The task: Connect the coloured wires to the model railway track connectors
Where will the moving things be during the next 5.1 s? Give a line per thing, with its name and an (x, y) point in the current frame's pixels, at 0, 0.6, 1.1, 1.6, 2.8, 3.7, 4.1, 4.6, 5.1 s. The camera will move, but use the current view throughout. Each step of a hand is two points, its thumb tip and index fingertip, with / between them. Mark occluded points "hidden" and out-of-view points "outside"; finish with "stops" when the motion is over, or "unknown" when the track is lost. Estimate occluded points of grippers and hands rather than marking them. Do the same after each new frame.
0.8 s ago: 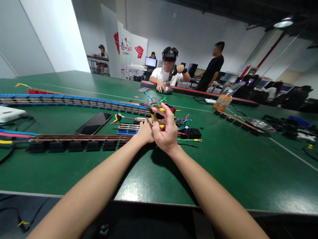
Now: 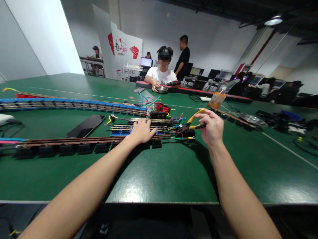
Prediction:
yellow-handled pliers: (192, 123) (186, 127) (183, 127) (182, 128) (184, 126) (184, 126) (189, 123) (183, 123) (182, 124)
right hand: (202, 119)/(199, 111) (194, 122)/(191, 112) (185, 124)/(181, 116) (183, 128)/(179, 118) (182, 120)/(183, 117) (184, 124)/(184, 111) (196, 116)/(199, 107) (189, 117)/(190, 111) (190, 117)/(189, 115)

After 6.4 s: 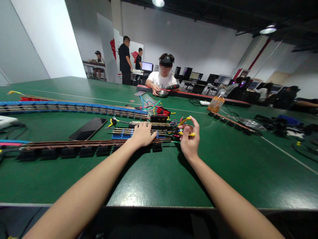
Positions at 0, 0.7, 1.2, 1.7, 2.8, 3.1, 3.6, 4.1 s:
yellow-handled pliers: (182, 128) (183, 131) (182, 131) (180, 136) (180, 137) (184, 132) (186, 133) (178, 144)
right hand: (186, 126)/(189, 117) (189, 127)/(191, 121) (189, 126)/(186, 121) (175, 135)/(178, 128) (173, 139)/(178, 130) (185, 130)/(187, 124) (190, 131)/(191, 124) (175, 145)/(168, 137)

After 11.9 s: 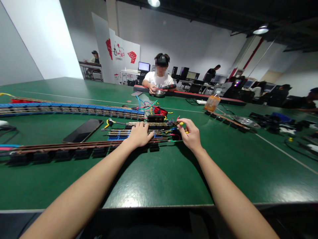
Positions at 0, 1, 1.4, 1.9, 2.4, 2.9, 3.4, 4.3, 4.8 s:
yellow-handled pliers: (181, 127) (175, 131) (184, 125) (188, 127) (187, 125) (185, 124) (186, 123) (177, 129) (181, 125)
right hand: (179, 125)/(177, 121) (177, 133)/(168, 126) (185, 127)/(185, 120) (190, 127)/(194, 121) (190, 124)/(191, 117) (185, 123)/(186, 116) (186, 119)/(191, 114) (175, 129)/(172, 125) (179, 124)/(177, 120)

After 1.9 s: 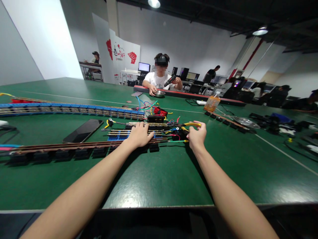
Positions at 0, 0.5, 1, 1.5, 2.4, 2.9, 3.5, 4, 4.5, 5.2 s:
yellow-handled pliers: (188, 127) (187, 126) (185, 124) (186, 123) (177, 129) (181, 125) (188, 125) (185, 124) (185, 127) (171, 136)
right hand: (190, 128)/(194, 122) (190, 125)/(191, 118) (185, 123)/(186, 116) (186, 120)/(191, 115) (175, 129)/(172, 125) (179, 124)/(177, 121) (195, 116)/(192, 119) (184, 126)/(187, 116) (190, 128)/(192, 118) (174, 138)/(166, 133)

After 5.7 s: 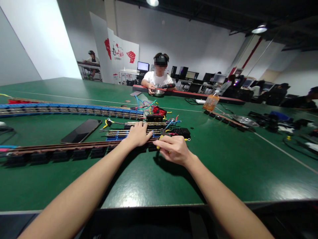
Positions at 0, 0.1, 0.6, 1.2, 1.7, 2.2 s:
yellow-handled pliers: (160, 140) (159, 141) (168, 139) (178, 129) stops
right hand: (161, 146)/(154, 144) (160, 147)/(154, 147) (165, 142)/(161, 136) (181, 124)/(184, 120) (188, 122)/(188, 118) (185, 121)/(184, 117)

